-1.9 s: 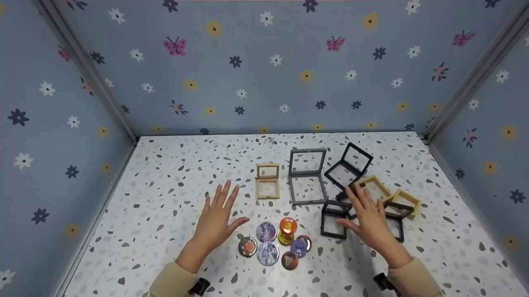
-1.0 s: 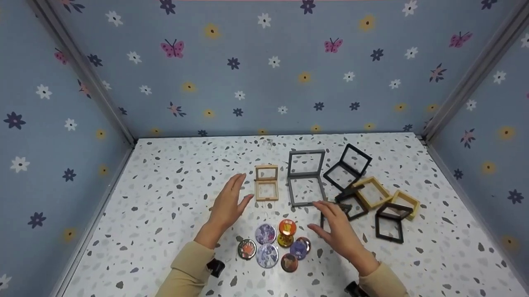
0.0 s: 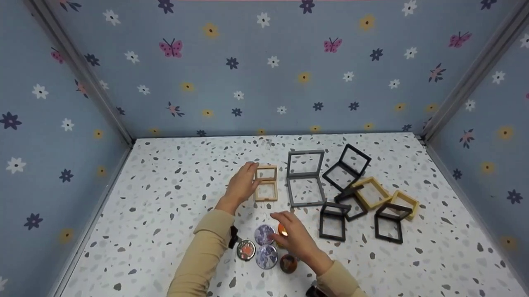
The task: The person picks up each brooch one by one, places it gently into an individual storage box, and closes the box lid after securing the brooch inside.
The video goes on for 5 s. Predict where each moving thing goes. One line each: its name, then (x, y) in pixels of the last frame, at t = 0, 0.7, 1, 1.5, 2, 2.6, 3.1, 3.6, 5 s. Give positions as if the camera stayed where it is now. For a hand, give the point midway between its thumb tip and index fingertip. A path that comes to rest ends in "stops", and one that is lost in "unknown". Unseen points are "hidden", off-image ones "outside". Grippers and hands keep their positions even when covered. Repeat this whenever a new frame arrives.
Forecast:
small tan hinged display box: (266, 184) (266, 184) (266, 184) (265, 185) (266, 186) (264, 189) (262, 194) (262, 199) (260, 202)
round orange brooch: (283, 229) (283, 229) (283, 229) (283, 228) (284, 227) (286, 226) (285, 225) (282, 222) (267, 208)
left hand: (254, 167) (253, 166) (255, 167) (255, 166) (252, 171) (250, 176) (246, 182) (245, 187) (247, 191)
right hand: (264, 221) (266, 220) (269, 219) (273, 221) (275, 221) (276, 221) (276, 220) (273, 216) (258, 202)

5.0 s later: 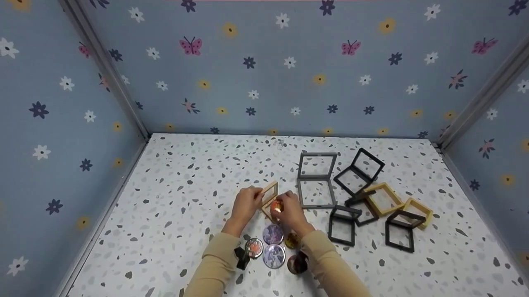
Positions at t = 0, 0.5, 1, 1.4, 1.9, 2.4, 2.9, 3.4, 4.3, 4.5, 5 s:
small tan hinged display box: (270, 200) (269, 200) (270, 200) (270, 201) (273, 204) (274, 205) (276, 206) stops
left hand: (258, 190) (258, 190) (258, 190) (258, 190) (259, 190) (260, 191) (262, 196) (268, 205) (273, 215) stops
right hand: (268, 201) (266, 202) (266, 202) (267, 202) (275, 204) (281, 208) stops

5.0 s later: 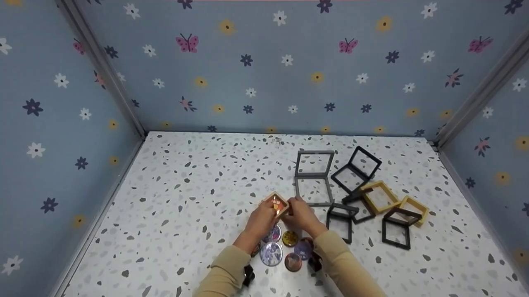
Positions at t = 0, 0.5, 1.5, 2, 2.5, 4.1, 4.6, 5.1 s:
small tan hinged display box: (277, 205) (276, 203) (265, 202) (256, 200) (247, 199) hidden (185, 198) (179, 199)
round orange brooch: (277, 205) (276, 203) (265, 200) (256, 199) (246, 198) hidden (185, 197) (178, 199)
large gray hinged display box: (313, 178) (313, 178) (313, 178) (313, 178) (313, 178) (296, 183) (290, 186) (285, 188)
left hand: (273, 210) (269, 207) (257, 202) (247, 197) (236, 196) unknown
right hand: (278, 208) (288, 198) (319, 157) (322, 149) (322, 150) (307, 157) (300, 160) (297, 163)

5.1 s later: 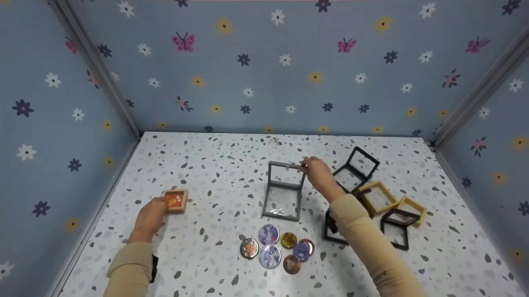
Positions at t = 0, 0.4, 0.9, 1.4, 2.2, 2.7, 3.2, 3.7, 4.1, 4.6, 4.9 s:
round purple illustrated brooch: (269, 234) (269, 234) (269, 234) (269, 234) (269, 234) (273, 234) (273, 233) (273, 227) (275, 214) (282, 203) (285, 200)
left hand: (159, 209) (160, 207) (177, 203) (210, 211) (263, 225) (269, 227) (267, 229) (265, 223) (269, 210) (276, 199) (279, 196)

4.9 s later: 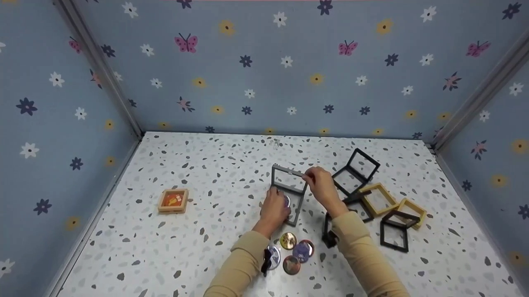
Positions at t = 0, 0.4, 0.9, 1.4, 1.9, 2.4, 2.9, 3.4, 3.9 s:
left hand: (279, 197) (281, 198) (281, 197) (275, 196) (264, 206) (260, 211) stops
right hand: (298, 172) (298, 172) (298, 172) (298, 173) (296, 176) (293, 185) (289, 201) (286, 212) (285, 216)

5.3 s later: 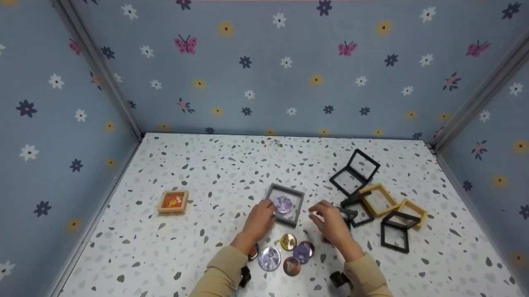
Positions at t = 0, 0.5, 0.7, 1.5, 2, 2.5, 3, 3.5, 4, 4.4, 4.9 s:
large gray hinged display box: (283, 205) (284, 205) (283, 205) (275, 206) (264, 202) (254, 201) (243, 199) (231, 198) (221, 198) (217, 198) (212, 198)
round purple illustrated brooch: (283, 205) (284, 205) (283, 205) (275, 206) (264, 203) (254, 201) (243, 200) (231, 198) (221, 198) (217, 198) (212, 199)
black hinged display box: (341, 223) (341, 223) (339, 226) (338, 226) (336, 227) (332, 227) (331, 228) (329, 226) (326, 225) (323, 225) (320, 224)
left hand: (270, 209) (271, 212) (271, 212) (264, 214) (255, 213) (244, 210) (233, 208) (222, 208) (212, 207) (208, 207) (204, 207)
right hand: (303, 209) (334, 204) (339, 206) (345, 208) (343, 211) (341, 214) (338, 215) (337, 215) (334, 215) (331, 216) (328, 216)

